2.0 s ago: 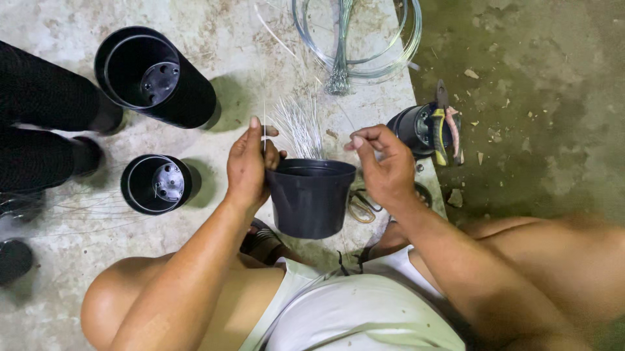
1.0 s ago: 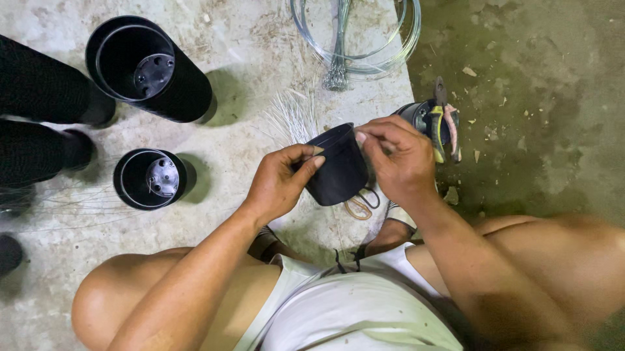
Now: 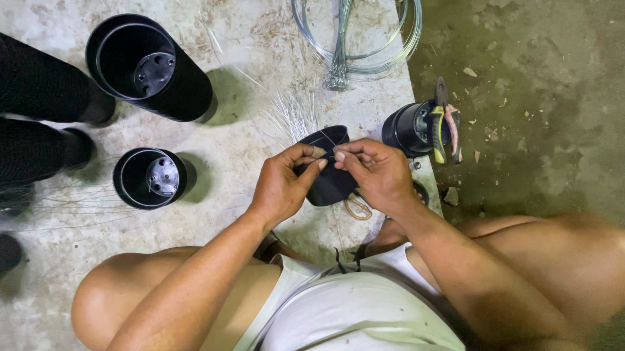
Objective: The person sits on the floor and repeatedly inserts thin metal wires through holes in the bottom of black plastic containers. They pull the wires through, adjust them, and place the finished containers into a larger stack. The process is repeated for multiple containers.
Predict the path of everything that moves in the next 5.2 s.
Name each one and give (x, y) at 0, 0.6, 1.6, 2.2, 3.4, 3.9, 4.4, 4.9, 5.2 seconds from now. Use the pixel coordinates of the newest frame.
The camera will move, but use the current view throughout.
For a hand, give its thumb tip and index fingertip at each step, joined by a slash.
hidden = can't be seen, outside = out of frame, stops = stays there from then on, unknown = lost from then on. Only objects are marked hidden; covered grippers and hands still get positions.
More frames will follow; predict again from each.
black plastic pot: (328, 168) (326, 170) (319, 153) (317, 177) (311, 188) (316, 192) (309, 190) (305, 189) (304, 185)
thin wire hanger: (256, 86) (229, 88) (291, 100) (268, 84) (272, 81) (264, 84) (252, 116) (258, 136) (263, 145)
left hand: (323, 166)/(324, 156) (324, 167)/(324, 157) (333, 176)/(330, 170) (329, 172)/(321, 156) (327, 165)/(326, 163) (325, 166)/(322, 165) (236, 100)/(225, 76) (255, 118)/(252, 97) (262, 116)/(261, 98)
right hand: (342, 158)/(337, 151) (339, 164)/(335, 156) (337, 176)/(341, 170) (334, 173)/(330, 167) (328, 177)/(335, 172) (336, 190)/(331, 186) (332, 193)/(331, 191) (333, 195)/(330, 196) (327, 196)/(326, 196)

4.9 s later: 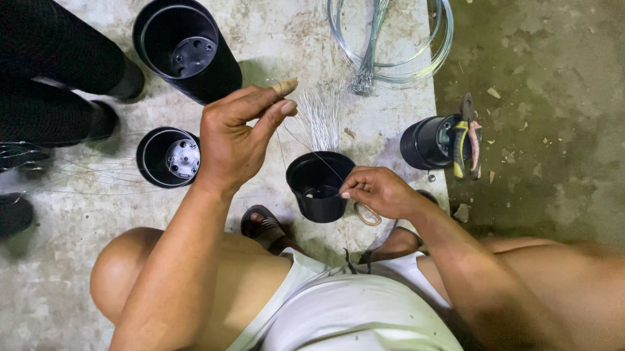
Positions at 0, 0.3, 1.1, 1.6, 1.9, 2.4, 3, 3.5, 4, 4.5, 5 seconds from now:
black plastic pot: (320, 186) (318, 182) (280, 174) (283, 150) (259, 159) (140, 179) (150, 171) (149, 169) (145, 169) (142, 169) (154, 173)
thin wire hanger: (285, 127) (287, 137) (249, 142) (210, 137) (132, 151) outside outside outside (79, 220) (37, 212) outside
left hand: (291, 108)/(291, 87) (298, 107)/(299, 89) (296, 126)/(304, 107) (268, 122)/(269, 98) (216, 114)/(213, 84) outside (5, 178)/outside outside (55, 235)/(62, 234) (29, 205)/(29, 196) (30, 185)/(8, 174)
right hand: (347, 195)/(344, 196) (342, 195)/(340, 195) (319, 205)/(315, 178) (314, 192)/(308, 165) (311, 180)/(300, 171) (216, 192)/(204, 190) (202, 182)/(199, 184) (204, 182)/(202, 182) (203, 180)/(195, 178) (200, 183)/(192, 181) (207, 181)/(208, 184)

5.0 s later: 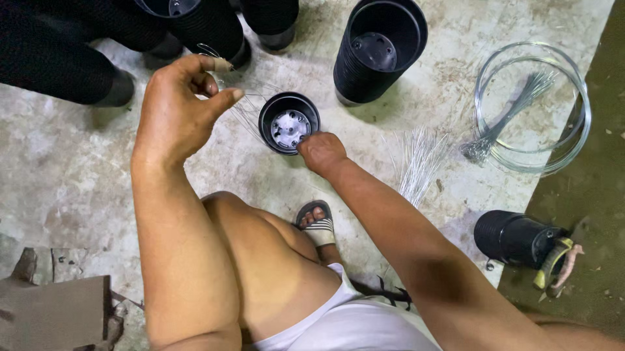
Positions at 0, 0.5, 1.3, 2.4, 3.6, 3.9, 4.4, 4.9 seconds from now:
black plastic pot: (289, 123) (327, 120) (338, 171) stops
thin wire hanger: (239, 99) (260, 96) (340, 123) (340, 123) hidden hidden hidden hidden
thin wire hanger: hidden hidden (412, 187) (445, 179) (484, 205) (541, 208) (567, 247) (542, 251)
left hand: (237, 86)/(225, 65) (244, 89)/(216, 69) (378, 114)/(390, 68) (441, 182)/(431, 185) (537, 143)/(536, 142) (591, 185)/(585, 181) outside (604, 292)/(616, 286)
right hand: (310, 152)/(307, 154) (322, 174)/(311, 154) (388, 218)/(391, 220) (430, 186)/(418, 189) (423, 269)/(416, 273) (468, 272)/(478, 251) outside outside

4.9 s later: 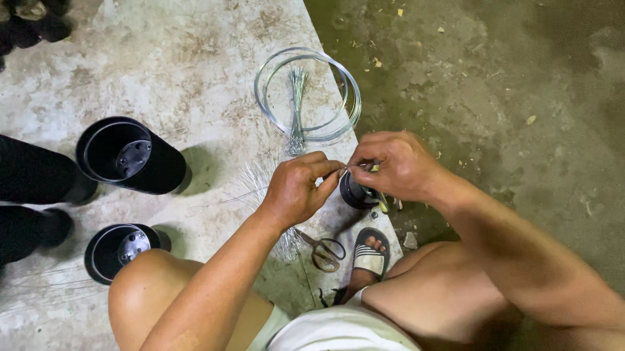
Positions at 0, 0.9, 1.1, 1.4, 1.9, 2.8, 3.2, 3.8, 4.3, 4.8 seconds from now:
thin wire hanger: (293, 182) (297, 160) (316, 159) (309, 139) (301, 153) (298, 157) (298, 152) (296, 152) (291, 142) (259, 133)
left hand: (338, 175)/(342, 166) (295, 161)/(295, 158) (309, 166)/(309, 163) (296, 143)/(290, 134) (285, 137)/(288, 126) (288, 143)/(292, 129) (288, 142)/(289, 125) (289, 138)/(288, 126) (278, 131)/(286, 120) (216, 110)/(220, 91)
right hand: (353, 172)/(353, 165) (369, 118)/(372, 84) (324, 167)/(324, 152) (328, 147)/(328, 152) (320, 159)/(318, 164) (309, 174)/(311, 178) (315, 166)/(317, 170) (309, 165)/(308, 165) (317, 156)/(308, 149) (319, 203)/(318, 210)

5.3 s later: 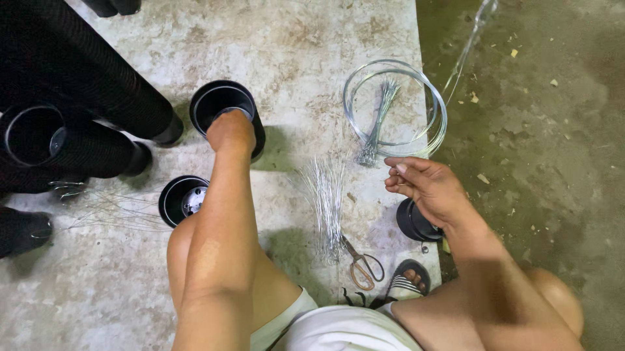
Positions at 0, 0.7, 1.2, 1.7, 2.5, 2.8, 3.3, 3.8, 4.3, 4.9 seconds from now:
black plastic pot: (223, 107) (222, 112) (224, 123) (220, 120) (293, 116) (396, 193) (415, 204) (395, 182) (394, 174) (381, 168)
thin wire hanger: (457, 73) (440, 45) (449, 47) (448, 54) (466, 43) (468, 67) (486, 77) (455, 75) (425, 79) (372, 74)
left hand: (242, 129)/(239, 126) (236, 138)/(232, 131) (242, 144)/(236, 140) (239, 135)/(228, 139) (278, 115)/(274, 109) (372, 174)/(370, 173) (376, 193)/(380, 188) (377, 173)/(382, 167) (376, 167)/(383, 157) (385, 170)/(383, 166)
right hand: (402, 168)/(389, 163) (397, 166)/(389, 154) (402, 167)/(392, 154) (407, 163)/(396, 150) (414, 151)/(407, 138) (415, 151)/(411, 135) (430, 143)/(429, 129) (429, 149)/(428, 134) (403, 164)/(401, 150) (391, 173)/(394, 148)

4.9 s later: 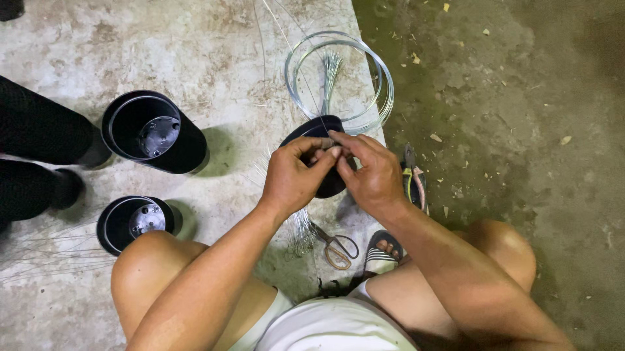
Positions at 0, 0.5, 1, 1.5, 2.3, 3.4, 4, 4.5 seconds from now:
black plastic pot: (318, 156) (329, 172) (325, 166) (331, 172) (324, 181) (322, 190) (315, 187) (313, 180)
thin wire hanger: (295, 54) (325, 77) (320, 82) (327, 80) (319, 62) (323, 73) (320, 74) (305, 59)
left hand: (332, 154)/(330, 149) (332, 154)/(332, 153) (328, 174)/(325, 170) (333, 159)/(325, 151) (330, 150)/(329, 156) (331, 147)/(325, 150) (326, 145)/(319, 147) (315, 134)/(310, 138)
right hand: (337, 156)/(334, 130) (338, 163)/(340, 138) (338, 173)/(342, 170) (340, 170)/(344, 160) (336, 161)/(337, 162) (340, 175)/(336, 169) (324, 176)/(328, 171) (343, 152)/(352, 147)

